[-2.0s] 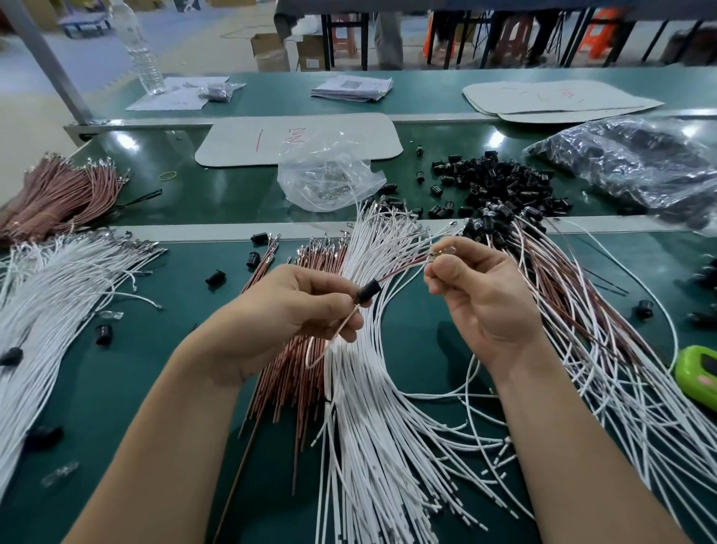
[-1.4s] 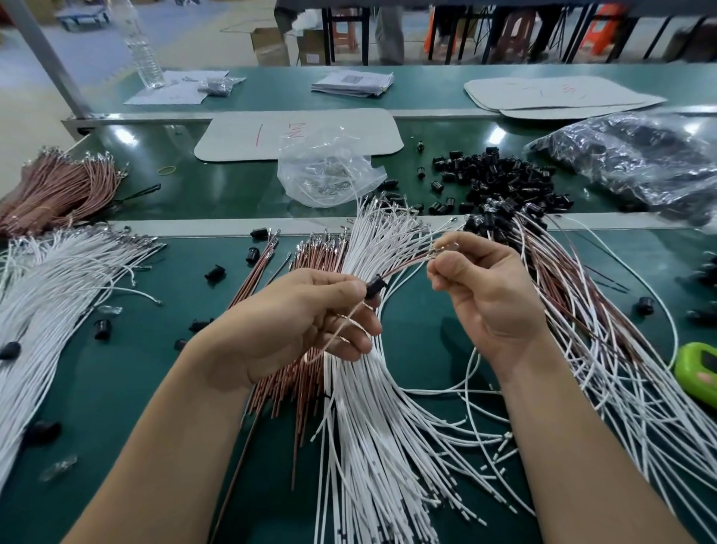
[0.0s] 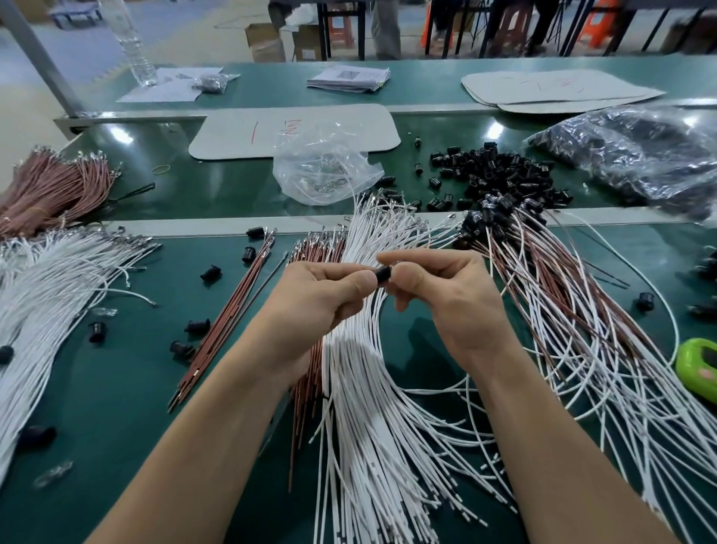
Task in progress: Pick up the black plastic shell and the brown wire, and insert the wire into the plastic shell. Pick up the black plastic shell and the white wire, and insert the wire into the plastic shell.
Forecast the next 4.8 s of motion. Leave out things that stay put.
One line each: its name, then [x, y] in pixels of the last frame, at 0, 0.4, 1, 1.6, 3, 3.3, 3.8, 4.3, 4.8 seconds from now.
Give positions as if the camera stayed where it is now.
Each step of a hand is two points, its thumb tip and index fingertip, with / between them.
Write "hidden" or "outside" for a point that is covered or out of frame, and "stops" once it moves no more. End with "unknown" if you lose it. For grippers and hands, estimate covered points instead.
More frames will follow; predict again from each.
black plastic shell with brown and white wires: [383, 274] [393, 277] [392, 281] [409, 245] [497, 204] hidden hidden hidden hidden
white wire: hidden hidden hidden hidden hidden hidden [374, 304] [409, 308] [477, 251]
left hand: [370, 280]/[382, 279] [384, 292]/[391, 298] [386, 283]/[384, 288] [388, 249]/[397, 270] [479, 300]/[485, 297] [367, 272]/[367, 233] [365, 292]/[370, 245] [378, 284]/[385, 248] [393, 308]/[402, 269]
right hand: [391, 269]/[382, 260] [402, 259]/[380, 272] [399, 269]/[383, 275] [401, 258]/[392, 249] [510, 228]/[490, 237] [386, 290]/[404, 304] [380, 303]/[380, 309] [412, 269]/[421, 282] [487, 160]/[484, 158]

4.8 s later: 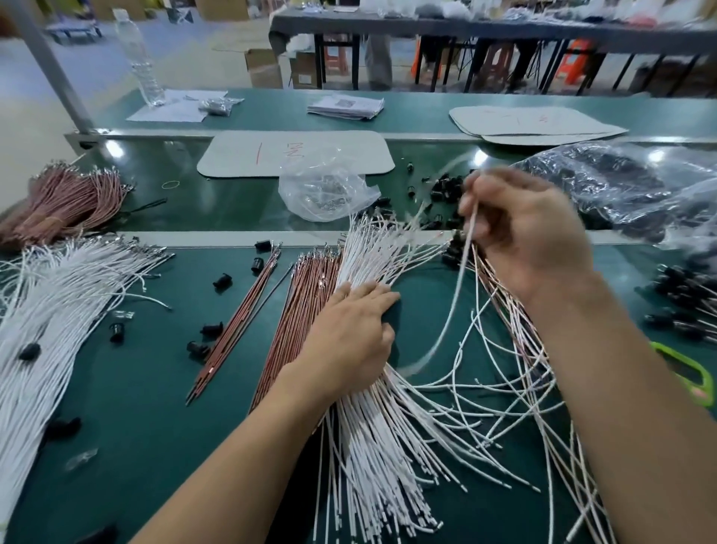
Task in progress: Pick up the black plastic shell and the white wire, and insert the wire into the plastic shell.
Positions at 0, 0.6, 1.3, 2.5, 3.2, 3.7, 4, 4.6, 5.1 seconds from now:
black plastic shell: hidden hidden hidden [350, 295] [365, 297] [356, 291] [349, 289] [357, 296] [356, 294]
white wire: [463, 264] [455, 239] [499, 250] [486, 230] [474, 239] [484, 207] [471, 226] [467, 242] [463, 245]
left hand: [390, 314]/[397, 281] [393, 249]/[400, 254] [414, 211]/[419, 212] [360, 305]/[362, 285] [367, 308]/[373, 282] [358, 300]/[365, 277] [350, 296]/[359, 272] [362, 302]/[365, 278] [361, 303]/[365, 277]
right hand: [470, 189]/[468, 188] [492, 205]/[485, 201] [431, 275]/[433, 263] [415, 273]/[420, 263] [419, 260]/[421, 256] [410, 241]/[414, 231] [395, 251]/[399, 240] [396, 265]/[398, 258] [396, 267]/[398, 259]

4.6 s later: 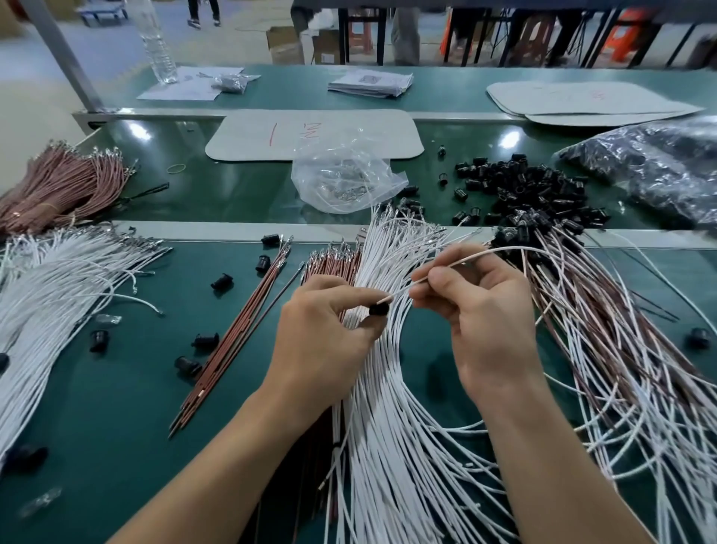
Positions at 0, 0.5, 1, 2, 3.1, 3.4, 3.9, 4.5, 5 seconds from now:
black plastic shell: [379, 308] [377, 307] [370, 299] [522, 263] [288, 242] [279, 241] [297, 244] [352, 269] [367, 278]
white wire: [527, 248] [521, 251] [503, 273] [363, 252] [200, 242] [195, 242] [190, 239] [201, 243] [218, 246]
brown wire: hidden hidden hidden hidden hidden hidden [343, 310] [430, 269] [463, 251]
left hand: [384, 316]/[389, 287] [383, 317]/[389, 286] [381, 305]/[388, 274] [192, 246]/[203, 237] [293, 253]/[291, 247] [283, 255]/[282, 247] [301, 255]/[293, 247] [357, 279]/[364, 255] [367, 289]/[376, 267]
right hand: [429, 273]/[433, 265] [428, 274]/[432, 267] [391, 294]/[394, 288] [525, 258]/[517, 252] [361, 310]/[384, 336] [303, 326]/[330, 332] [346, 288]/[343, 299] [472, 233]/[469, 235] [386, 281]/[388, 277]

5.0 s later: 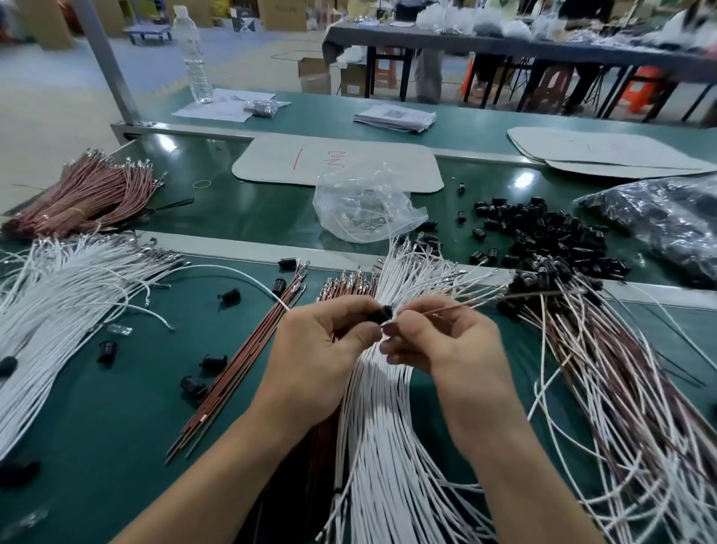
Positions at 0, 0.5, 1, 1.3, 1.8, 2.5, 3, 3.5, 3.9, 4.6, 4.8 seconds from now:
black plastic shell: [381, 315] [376, 322] [375, 328] [373, 330] [379, 329] [380, 312] [387, 304] [519, 299] [399, 338] [352, 308] [359, 310]
white wire: [235, 270] [235, 269] [233, 275] [231, 274] [234, 276] [236, 289] [241, 294] [425, 355] [454, 464] [414, 452] [412, 462]
brown wire: [482, 297] [524, 297] [524, 299] [506, 299] [472, 305] [392, 261] [375, 272] [539, 274] [413, 370] [388, 388] [396, 386]
left hand: [380, 326]/[391, 306] [374, 331]/[388, 315] [372, 336]/[384, 313] [369, 340]/[377, 312] [382, 342]/[386, 315] [377, 325]/[385, 315] [385, 316]/[393, 302] [408, 349]/[401, 356] [404, 328]/[406, 313] [367, 315]/[359, 290] [376, 321]/[368, 294]
right hand: [399, 319]/[403, 316] [421, 303]/[418, 308] [411, 314]/[409, 322] [400, 316]/[401, 328] [428, 300]/[413, 320] [371, 338]/[365, 340] [372, 346]/[368, 338] [515, 284]/[501, 290] [395, 348]/[400, 382] [380, 349]/[373, 342] [375, 348]/[369, 355]

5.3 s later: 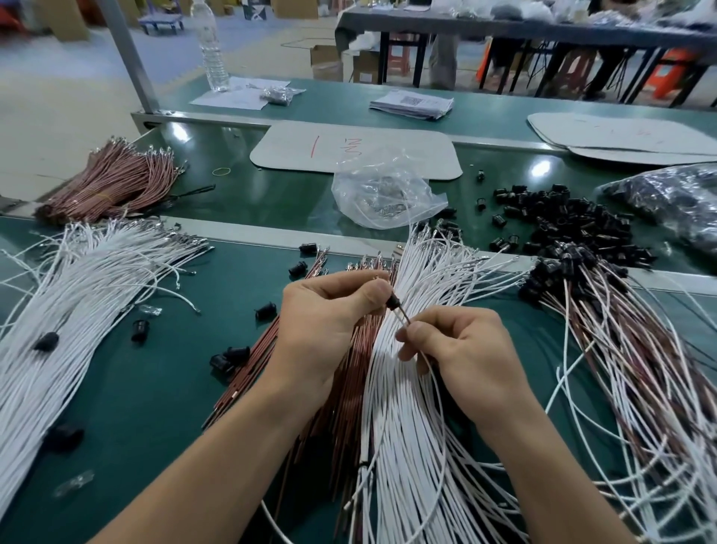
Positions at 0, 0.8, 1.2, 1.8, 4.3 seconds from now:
black plastic shell: [392, 302] [358, 383] [257, 351] [59, 290] outside
white wire: [444, 449] [387, 473] [277, 528] outside [162, 304]
brown wire: [423, 376] [389, 453] [288, 459] [103, 471] [156, 225]
black plastic shell: [63, 439] [63, 439] [63, 439] [65, 507] hidden
small bunch of brown wires: [255, 357] [255, 357] [255, 357] [255, 357] [280, 330]
left hand: [394, 287]/[391, 276] [375, 358]/[387, 357] unknown
right hand: [405, 322]/[396, 335] [362, 316]/[351, 315] unknown

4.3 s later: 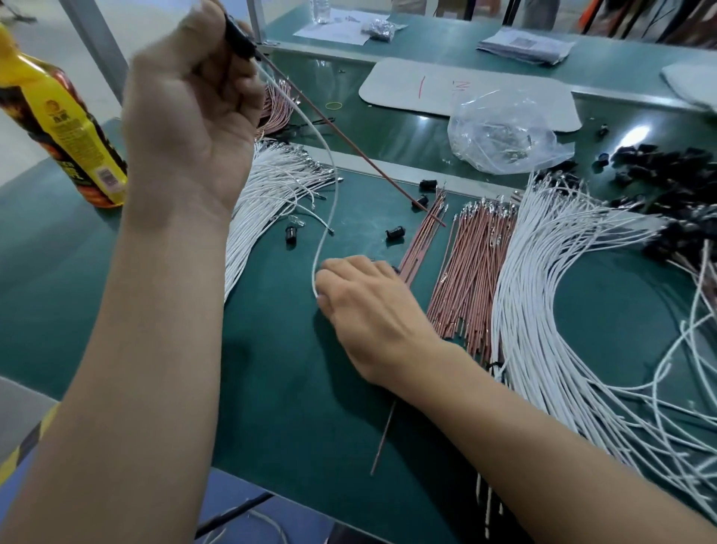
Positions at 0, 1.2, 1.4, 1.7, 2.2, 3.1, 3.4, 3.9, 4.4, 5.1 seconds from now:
black plastic shell: [237, 39] [415, 122] [472, 191] [531, 274] [526, 278] [525, 276] [528, 279] [520, 286] stops
white wire: [334, 207] [389, 277] [385, 305] [325, 322] [347, 317] [359, 310] stops
brown wire: [342, 135] [421, 194] [463, 246] [506, 328] [502, 312] [507, 298] [509, 295] [499, 307] hidden hidden
small bunch of brown wires: [418, 247] [484, 217] hidden hidden hidden hidden hidden hidden hidden hidden
left hand: [228, 30]/[234, 40] [416, 106]/[423, 108] [477, 178]/[485, 180] [550, 259]/[556, 253] [546, 261]/[546, 253] [555, 259]/[552, 248] [551, 260]/[551, 250] [546, 264]/[545, 250] [542, 260]/[550, 247] [542, 265]/[555, 254]
right hand: [325, 295]/[326, 302] [441, 288]/[432, 298] [532, 228]/[529, 232] [569, 241]/[579, 232] [559, 242]/[570, 237] [553, 251]/[563, 243] [558, 251]/[573, 242] [560, 251]/[573, 243] [557, 253]/[569, 245] [553, 255]/[566, 248]

